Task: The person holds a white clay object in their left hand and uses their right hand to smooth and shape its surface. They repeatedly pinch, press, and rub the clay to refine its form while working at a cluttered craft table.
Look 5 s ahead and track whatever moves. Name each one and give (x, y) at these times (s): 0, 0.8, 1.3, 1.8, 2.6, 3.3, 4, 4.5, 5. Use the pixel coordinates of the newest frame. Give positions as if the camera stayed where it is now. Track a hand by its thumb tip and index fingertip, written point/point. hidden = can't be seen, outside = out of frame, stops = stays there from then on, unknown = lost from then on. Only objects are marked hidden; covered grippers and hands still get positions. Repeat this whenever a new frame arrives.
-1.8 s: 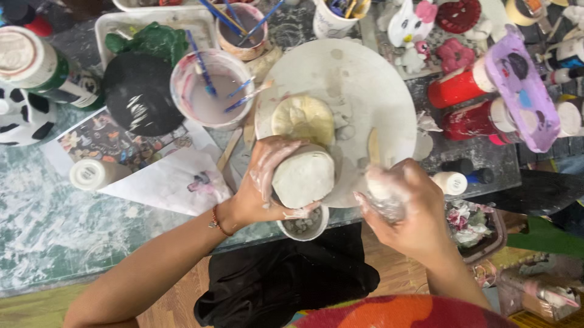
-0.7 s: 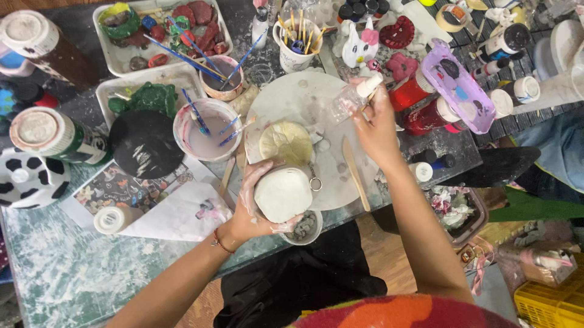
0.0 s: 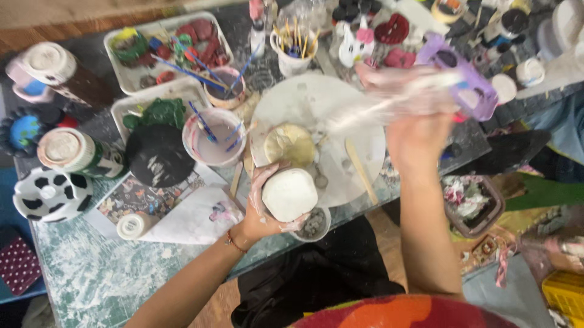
white clay pot: (289, 193) (293, 191) (297, 187) (294, 185) (294, 184) (292, 183) (293, 184) (297, 194) (301, 191)
clear spray bottle: (388, 102) (340, 209) (328, 194) (334, 191) (331, 190) (344, 194) (340, 190) (352, 69) (345, 83)
left hand: (307, 212)/(274, 170) (311, 214)/(277, 168) (312, 213)/(287, 167) (310, 212)/(283, 163) (310, 213)/(281, 158) (311, 211)/(278, 156) (311, 211)/(280, 157) (313, 220)/(288, 164) (317, 219)/(289, 160)
right hand: (421, 84)/(398, 87) (353, 203)/(339, 175) (319, 188)/(323, 173) (326, 188)/(328, 173) (323, 189)/(323, 173) (335, 189)/(337, 176) (334, 184)/(329, 174) (353, 82)/(385, 44) (377, 157)/(384, 149)

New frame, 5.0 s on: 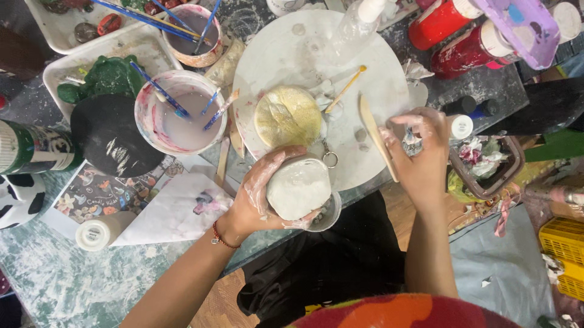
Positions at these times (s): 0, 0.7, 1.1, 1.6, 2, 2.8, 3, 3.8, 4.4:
left hand: (319, 214)/(283, 154) (317, 216)/(289, 157) (316, 213)/(290, 156) (317, 217)/(291, 164) (319, 217)/(286, 168) (320, 218)/(290, 171) (319, 217)/(294, 172) (319, 219)/(287, 173) (319, 220)/(284, 170)
right hand: (388, 131)/(397, 121) (326, 168)/(323, 159) (321, 171)/(321, 158) (323, 170)/(320, 158) (322, 174)/(322, 164) (320, 178)/(323, 166) (314, 178)/(322, 168) (323, 177)/(321, 167) (327, 173)/(317, 163)

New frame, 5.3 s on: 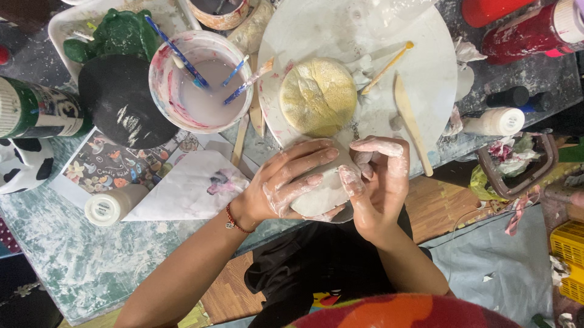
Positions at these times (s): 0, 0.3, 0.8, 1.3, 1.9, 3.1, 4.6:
left hand: (338, 213)/(320, 174) (337, 213)/(322, 176) (339, 211)/(315, 174) (338, 214)/(318, 176) (338, 216)/(316, 174) (340, 209)/(326, 191) (333, 215)/(313, 177)
right hand: (343, 174)/(362, 145) (338, 175)/(361, 145) (348, 173)/(365, 148) (332, 184)/(362, 153) (338, 181)/(369, 158) (347, 180)/(366, 146) (364, 178)/(392, 158)

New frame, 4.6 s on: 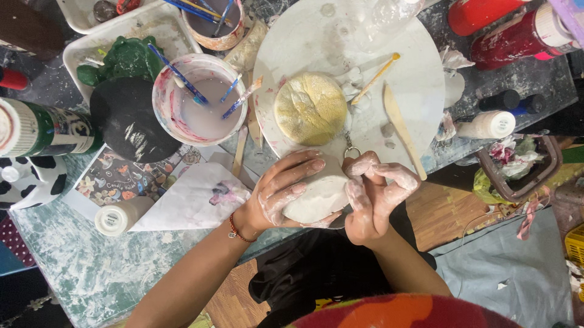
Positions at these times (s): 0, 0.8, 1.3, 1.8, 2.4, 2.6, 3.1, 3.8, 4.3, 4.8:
white clay pot: (318, 193) (317, 192) (318, 190) (315, 193) (306, 179) (310, 181) (310, 179) (309, 175) stops
left hand: (330, 221)/(304, 183) (335, 219)/(309, 187) (331, 220)/(311, 189) (333, 218)/(304, 186) (331, 200)/(281, 155) (332, 198)/(286, 155) (334, 206)/(287, 155) (333, 198)/(290, 147) stops
right hand: (356, 183)/(381, 163) (331, 186)/(371, 169) (326, 186)/(368, 159) (326, 182)/(367, 156) (407, 150)/(415, 143) (394, 156)/(405, 144) (399, 162)/(409, 152) (376, 165)/(380, 153) (386, 160)/(387, 145) (387, 155)/(384, 142)

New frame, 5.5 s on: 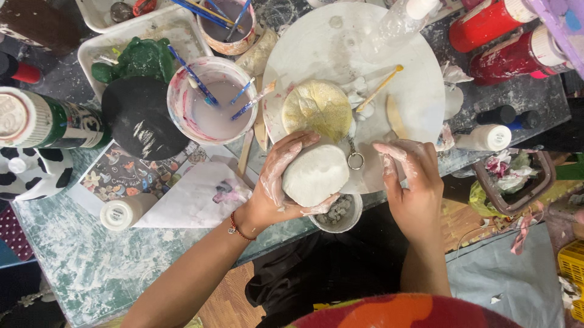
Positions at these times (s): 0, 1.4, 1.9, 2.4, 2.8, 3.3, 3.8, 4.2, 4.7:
left hand: (338, 198)/(301, 144) (336, 202)/(301, 145) (336, 200)/(300, 145) (335, 202)/(300, 143) (333, 205)/(301, 147) (334, 203)/(301, 148) (332, 208)/(304, 151) stops
right hand: (385, 160)/(380, 145) (374, 164)/(376, 152) (380, 158)/(382, 143) (382, 166)/(388, 155) (368, 165)/(368, 154) (353, 168)/(362, 161) (359, 165)/(365, 160) (345, 174)/(361, 171) (361, 165)/(373, 163)

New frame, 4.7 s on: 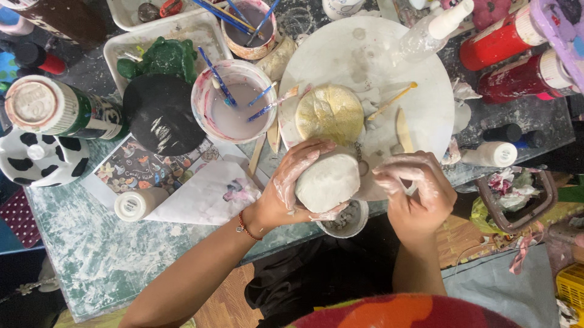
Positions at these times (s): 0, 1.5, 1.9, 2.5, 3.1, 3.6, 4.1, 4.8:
clear spray bottle: (421, 40) (442, 155) (372, 206) (352, 207) (424, 183) (459, 83) stops
right hand: (376, 168)/(387, 167) (487, 134)/(442, 82) (349, 202)/(369, 185) (334, 201)/(343, 184) (396, 175)/(432, 165) (449, 100)/(535, 77) (391, 166)/(394, 156) (392, 175)/(414, 166)

